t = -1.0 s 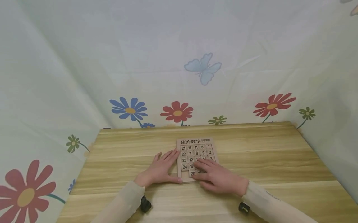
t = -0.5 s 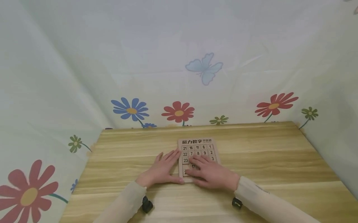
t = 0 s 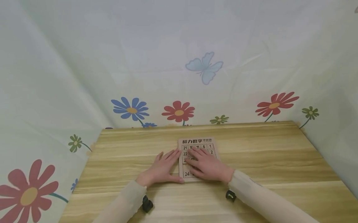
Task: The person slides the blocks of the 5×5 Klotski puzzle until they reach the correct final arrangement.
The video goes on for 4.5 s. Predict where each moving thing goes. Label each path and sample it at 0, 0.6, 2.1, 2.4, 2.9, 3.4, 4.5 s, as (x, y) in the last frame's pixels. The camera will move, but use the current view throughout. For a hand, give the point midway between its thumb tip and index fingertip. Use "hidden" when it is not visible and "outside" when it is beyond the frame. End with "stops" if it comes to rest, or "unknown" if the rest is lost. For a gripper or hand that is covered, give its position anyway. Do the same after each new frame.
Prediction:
right hand: (184, 164) (184, 162) (188, 153) (183, 154) (192, 151) (197, 150) (198, 151)

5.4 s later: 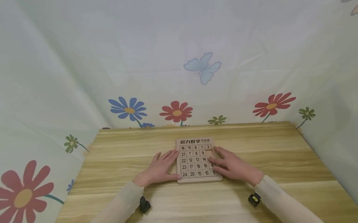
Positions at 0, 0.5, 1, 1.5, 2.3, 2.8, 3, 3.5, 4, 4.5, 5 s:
right hand: (207, 161) (207, 161) (210, 163) (213, 172) (215, 176) (200, 179) (206, 178) (192, 180) (194, 179) (192, 178) (182, 173)

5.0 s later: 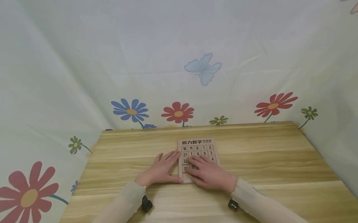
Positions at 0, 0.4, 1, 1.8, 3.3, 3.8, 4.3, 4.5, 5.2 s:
right hand: (184, 173) (184, 169) (184, 170) (180, 160) (185, 154) (196, 151) (200, 152) (203, 152) (208, 159)

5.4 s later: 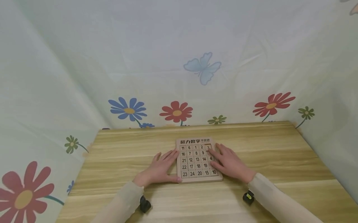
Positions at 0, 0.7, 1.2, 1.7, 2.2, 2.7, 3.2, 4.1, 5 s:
wooden number tile 10: (214, 172) (214, 172) (214, 172) (214, 172) (213, 165) (212, 165) hidden hidden hidden
right hand: (206, 155) (208, 161) (212, 167) (211, 169) (209, 169) (212, 173) (202, 177) (201, 176) (187, 174)

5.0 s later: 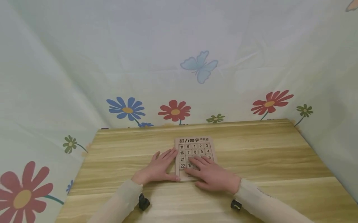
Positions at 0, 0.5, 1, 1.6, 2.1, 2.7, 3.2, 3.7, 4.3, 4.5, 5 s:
wooden number tile 22: (182, 166) (183, 173) stops
right hand: (185, 173) (182, 173) (183, 169) (181, 163) (180, 152) (184, 151) (186, 151) (189, 150) (197, 150) (201, 150) (202, 155)

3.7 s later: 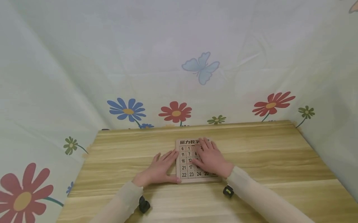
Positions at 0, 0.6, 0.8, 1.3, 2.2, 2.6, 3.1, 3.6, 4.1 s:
wooden number tile 20: (206, 173) (206, 173) (206, 173) (206, 173) (206, 173) (206, 173) (206, 173) (206, 173) (214, 173)
wooden number tile 15: hidden (214, 173) (214, 173) (214, 173) (214, 173) (214, 173) (214, 173) (212, 166) (212, 166)
right hand: (190, 151) (198, 151) (201, 151) (203, 156) (207, 160) (210, 165) (210, 164) (212, 169) (213, 174)

